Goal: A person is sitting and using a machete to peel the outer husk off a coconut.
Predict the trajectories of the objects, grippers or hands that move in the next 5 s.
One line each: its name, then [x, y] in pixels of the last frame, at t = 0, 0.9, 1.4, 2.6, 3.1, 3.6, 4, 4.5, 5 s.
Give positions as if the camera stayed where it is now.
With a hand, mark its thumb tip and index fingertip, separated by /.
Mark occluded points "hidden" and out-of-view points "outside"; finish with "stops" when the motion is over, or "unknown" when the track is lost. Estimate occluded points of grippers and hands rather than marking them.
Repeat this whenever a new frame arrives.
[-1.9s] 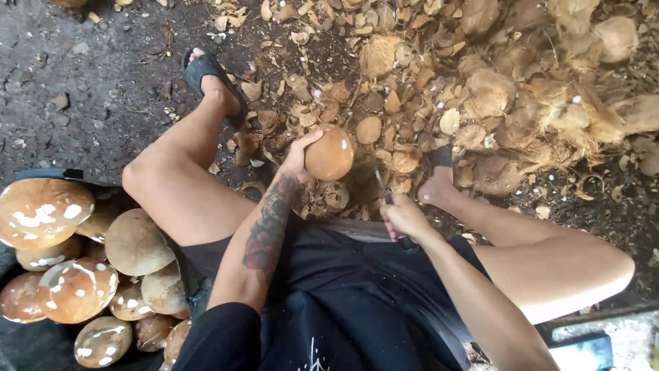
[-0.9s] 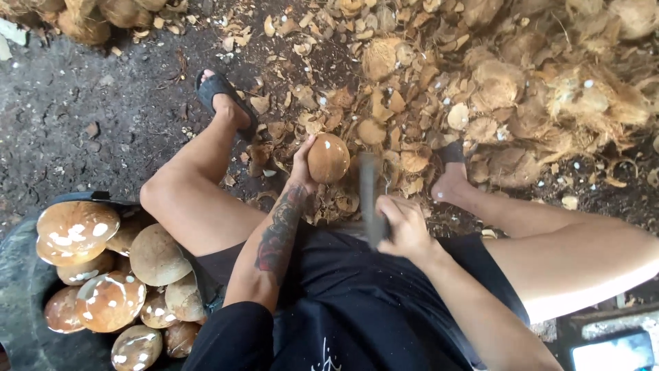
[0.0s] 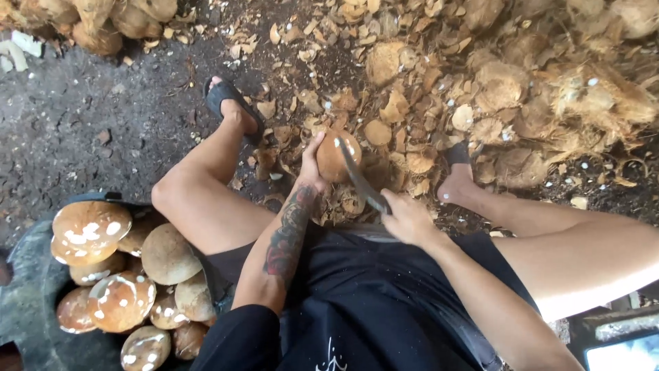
smooth peeled brown coconut: [338, 157] [333, 162] [323, 140] outside outside outside hidden hidden hidden
curved machete: [360, 180] [421, 92] [417, 91] hidden hidden hidden hidden [422, 104] [437, 100]
left hand: [324, 131]/[337, 134] [314, 144]/[329, 145] [294, 131]/[314, 130] outside/[129, 366] outside outside [48, 229]/[133, 185] [326, 108]/[334, 128] [336, 123]/[335, 136]
right hand: [386, 218]/[382, 199] [411, 133]/[425, 119] [345, 114]/[350, 102] outside/[100, 353] [223, 364]/[208, 368] outside [276, 85]/[269, 81] [419, 158]/[431, 141] [430, 131]/[435, 133]

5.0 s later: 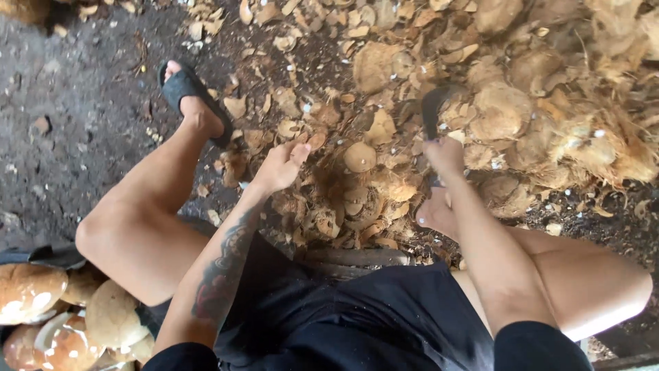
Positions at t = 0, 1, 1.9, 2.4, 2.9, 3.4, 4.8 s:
curved machete: [432, 115] outside [599, 66] [610, 74] [592, 61] [583, 38] [352, 226]
left hand: [314, 149]/[313, 160] [382, 180]/[394, 172] [381, 215]/[395, 198] [304, 182]/[326, 169] [289, 111]/[286, 93] [330, 115]/[330, 91] [273, 179]/[287, 170]
right hand: [420, 150]/[425, 150] [635, 106]/[636, 103] [589, 83]/[595, 65] [597, 73]/[589, 85] [575, 92]/[565, 84] [574, 87]/[576, 78] [343, 239]/[344, 243]

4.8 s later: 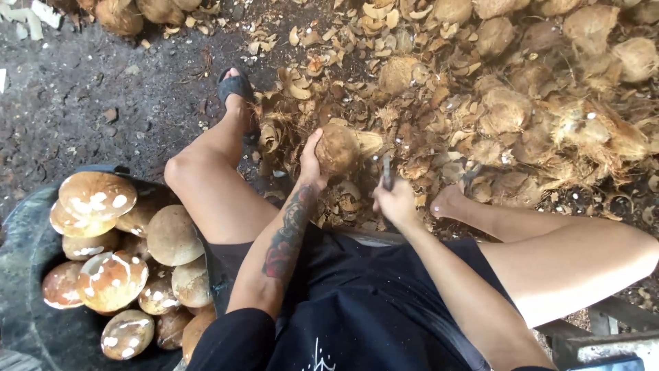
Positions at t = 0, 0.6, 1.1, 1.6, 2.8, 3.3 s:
curved machete: [386, 175] [415, 138] [422, 135] [401, 138] [426, 149] [623, 138]
fibrous tan coconut: [338, 149] [364, 178] [364, 177] [349, 171] [378, 184] [351, 151]
tuft of coconut husk fiber: [369, 141] [385, 171] [385, 171] [356, 136] [397, 177] [591, 101]
left hand: [325, 124]/[331, 133] [375, 207]/[376, 165] [371, 204]/[379, 162] [337, 143]/[351, 151] [380, 212]/[384, 176] [331, 138]/[363, 131]
right hand: [377, 189]/[378, 193] [374, 176]/[382, 170] [377, 175]/[385, 167] [403, 179]/[396, 165] [392, 178]/[399, 174] [607, 119]/[604, 120]

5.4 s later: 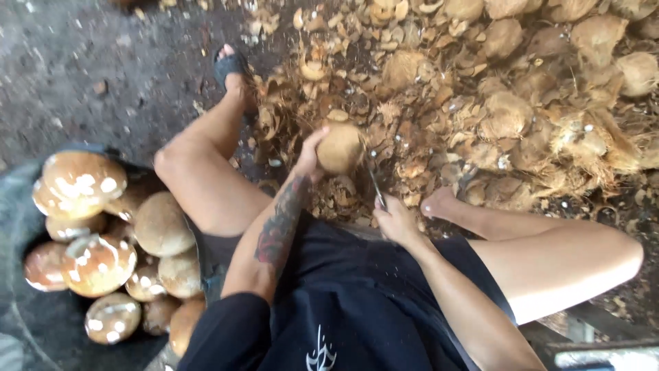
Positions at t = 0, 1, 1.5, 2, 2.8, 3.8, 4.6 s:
curved machete: [375, 185] [421, 161] [394, 180] [370, 177] [427, 143] [366, 183] [384, 176]
right hand: [373, 212]/[374, 212] [394, 199]/[395, 205] [385, 203]/[383, 209] [368, 212]/[369, 211] [396, 186]/[397, 187] [362, 212]/[364, 211] [382, 216]/[382, 217]

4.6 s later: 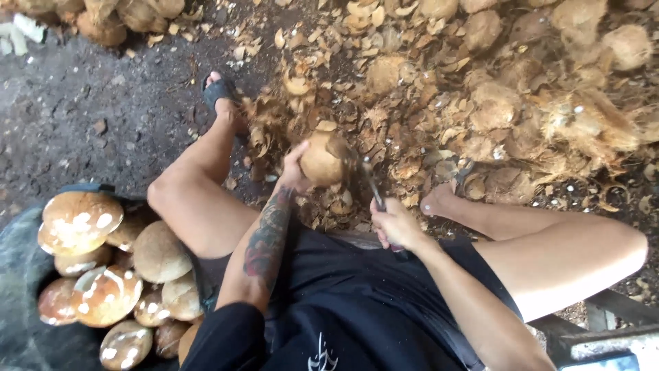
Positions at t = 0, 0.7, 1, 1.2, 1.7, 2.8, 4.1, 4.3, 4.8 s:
curved machete: [372, 183] [388, 170] [356, 179] [373, 188] [382, 207] [487, 222] [477, 216] [376, 210] [358, 190]
left hand: [309, 138]/[323, 137] [294, 134]/[319, 134] [297, 136]/[320, 134] [289, 134]/[315, 130] [291, 131]/[313, 128] [304, 139]/[330, 137] [313, 138]/[324, 138] [311, 134]/[327, 134] [308, 139]/[325, 139]
right hand: [375, 223]/[375, 224] [378, 205]/[377, 209] [362, 215]/[362, 212] [370, 212]/[373, 219] [369, 215]/[373, 233] [385, 241]/[396, 246] [381, 216]/[387, 223] [369, 222]/[379, 248] [366, 216]/[371, 215]

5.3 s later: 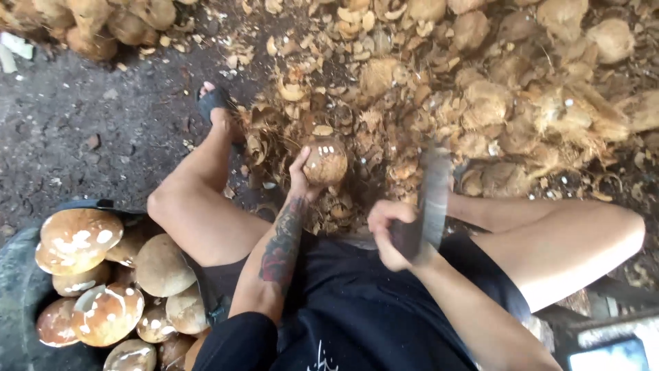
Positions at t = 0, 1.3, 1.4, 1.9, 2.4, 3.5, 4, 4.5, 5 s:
curved machete: [430, 206] [350, 182] [390, 205] [374, 194] [357, 179] [453, 216] [440, 170] [356, 181] [438, 238]
left hand: [307, 142]/[324, 144] [315, 149]/[326, 153] [310, 148]/[322, 150] [320, 151]/[327, 153] [319, 155]/[324, 142] [311, 142]/[324, 143] [312, 141]/[330, 145] [310, 138]/[328, 140] [306, 139]/[323, 144]
right hand: [373, 218]/[375, 214] [376, 223]/[380, 215] [383, 221]/[392, 237] [386, 214]/[393, 220] [372, 222]/[369, 217] [383, 215]/[384, 208] [385, 212]/[386, 217] [365, 221]/[371, 219] [371, 229]/[373, 222]

